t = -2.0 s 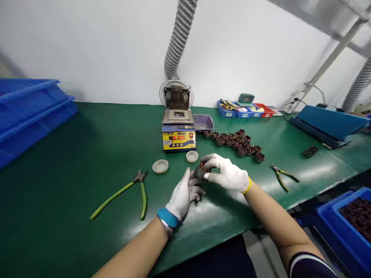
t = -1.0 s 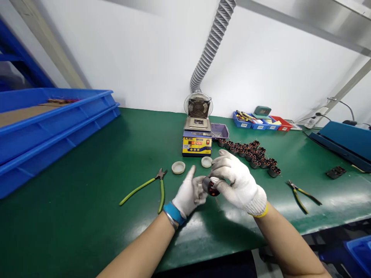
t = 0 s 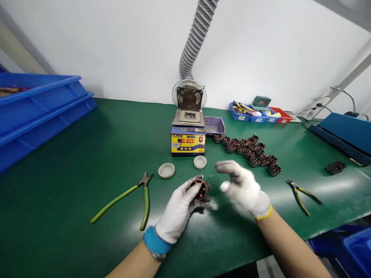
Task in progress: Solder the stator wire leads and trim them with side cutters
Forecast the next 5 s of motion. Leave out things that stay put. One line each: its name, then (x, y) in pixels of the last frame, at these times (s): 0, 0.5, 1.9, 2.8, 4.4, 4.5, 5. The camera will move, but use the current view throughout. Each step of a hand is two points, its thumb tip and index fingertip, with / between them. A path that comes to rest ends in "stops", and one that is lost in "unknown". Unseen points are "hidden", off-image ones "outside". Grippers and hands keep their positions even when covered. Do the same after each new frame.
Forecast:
copper-wound motor stator: (199, 189) (214, 183) (214, 175) (211, 152) (196, 96) (193, 96) (198, 95)
left hand: (203, 183)/(204, 179) (197, 191)/(196, 202) (188, 188)/(189, 190) (217, 208)/(218, 194) (221, 215)/(220, 197) stops
right hand: (219, 185)/(217, 170) (218, 185)/(213, 171) (213, 184)/(215, 166) (208, 157)/(205, 147) (196, 100)/(197, 95) (191, 99)/(194, 98) (196, 98)/(201, 98)

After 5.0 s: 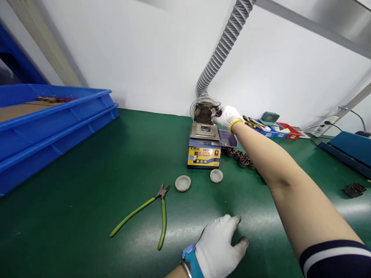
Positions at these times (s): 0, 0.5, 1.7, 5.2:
copper-wound motor stator: (217, 114) (219, 115) (233, 205) (216, 206)
left hand: (245, 242)/(240, 220) (244, 243)/(240, 221) (239, 218)/(228, 201) (208, 195)/(216, 196)
right hand: (216, 116)/(219, 116) (214, 117)/(218, 121) (239, 201)/(228, 203) (226, 225)/(231, 198)

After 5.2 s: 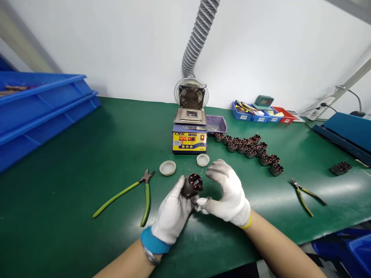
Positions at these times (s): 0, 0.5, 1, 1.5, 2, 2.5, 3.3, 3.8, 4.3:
copper-wound motor stator: (193, 185) (196, 187) (189, 194) (194, 189) (199, 184) (202, 183) (205, 178) (208, 175) (210, 173)
right hand: (199, 201)/(204, 175) (208, 183)/(207, 183) (192, 197)/(198, 188) unknown

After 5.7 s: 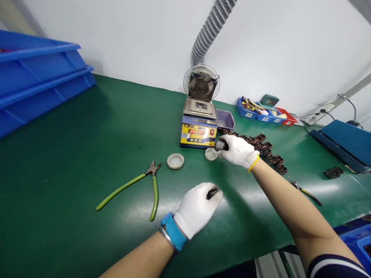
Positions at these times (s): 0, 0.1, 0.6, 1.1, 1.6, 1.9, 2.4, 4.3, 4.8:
copper-wound motor stator: (221, 144) (223, 145) (223, 129) (205, 84) (208, 91) (215, 91) (231, 165) (215, 190) (215, 190)
copper-wound motor stator: (241, 144) (241, 144) (241, 144) (241, 144) (241, 144) (241, 144) (241, 144) (195, 177) (198, 189)
left hand: (220, 191)/(220, 194) (220, 191)/(220, 194) (220, 193)/(220, 195) (221, 199)/(219, 198) (222, 201)/(218, 199) (221, 202)/(220, 198) (216, 186)/(214, 181) (193, 160)/(198, 162) (201, 168)/(203, 170)
right hand: (221, 152)/(220, 141) (224, 151)/(221, 139) (223, 133)/(222, 132) (204, 94)/(201, 94) (203, 91)/(209, 93) (207, 94)/(212, 95) (233, 173)/(226, 159) (203, 159)/(199, 158) (215, 175)/(213, 177)

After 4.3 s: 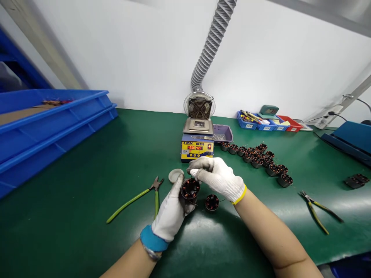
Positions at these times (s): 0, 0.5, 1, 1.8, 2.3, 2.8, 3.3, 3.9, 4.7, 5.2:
copper-wound motor stator: (190, 191) (192, 201) (207, 192) (195, 187) (209, 189) (220, 178) (216, 163) (216, 156) (202, 113) (203, 112)
left hand: (184, 174)/(191, 176) (189, 181)/(192, 183) (198, 188)/(200, 184) (202, 192)/(200, 177) (198, 190)/(202, 193) (181, 176)/(183, 182) (200, 185)/(202, 185) (202, 184)/(203, 185) stops
right hand: (191, 173)/(189, 172) (194, 186)/(192, 189) (201, 181)/(203, 184) (223, 156)/(220, 152) (213, 195)/(207, 175) (223, 185)/(220, 168) (217, 171)/(215, 159) (215, 161)/(215, 159) (202, 117)/(201, 118) (198, 113)/(203, 113)

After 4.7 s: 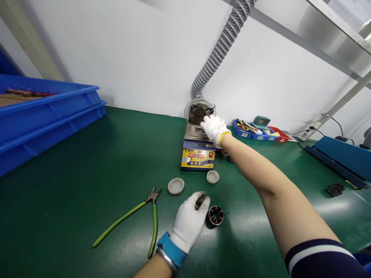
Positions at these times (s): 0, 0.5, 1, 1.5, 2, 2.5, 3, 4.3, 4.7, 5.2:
copper-wound motor stator: (208, 121) (208, 120) (227, 135) (231, 199) (228, 200) (225, 208) (225, 208) (225, 208) (225, 208) hidden
copper-wound motor stator: (233, 157) (233, 157) (233, 157) (233, 157) (233, 157) (233, 158) (199, 195) (206, 210) (199, 198) (195, 205)
left hand: (208, 196)/(208, 194) (208, 197)/(208, 193) (209, 197)/(207, 194) (211, 197)/(206, 193) (211, 197)/(205, 193) (213, 197)/(206, 193) (192, 184)/(201, 184) (195, 185)/(206, 195) (205, 197)/(194, 186) (190, 181)/(198, 207)
right hand: (208, 125)/(205, 126) (203, 120)/(207, 120) (224, 142)/(224, 140) (228, 210)/(229, 192) (224, 210)/(228, 191) (231, 163)/(234, 156) (202, 209)/(200, 196) (216, 199)/(214, 206) (218, 185)/(218, 190) (209, 208)/(195, 182)

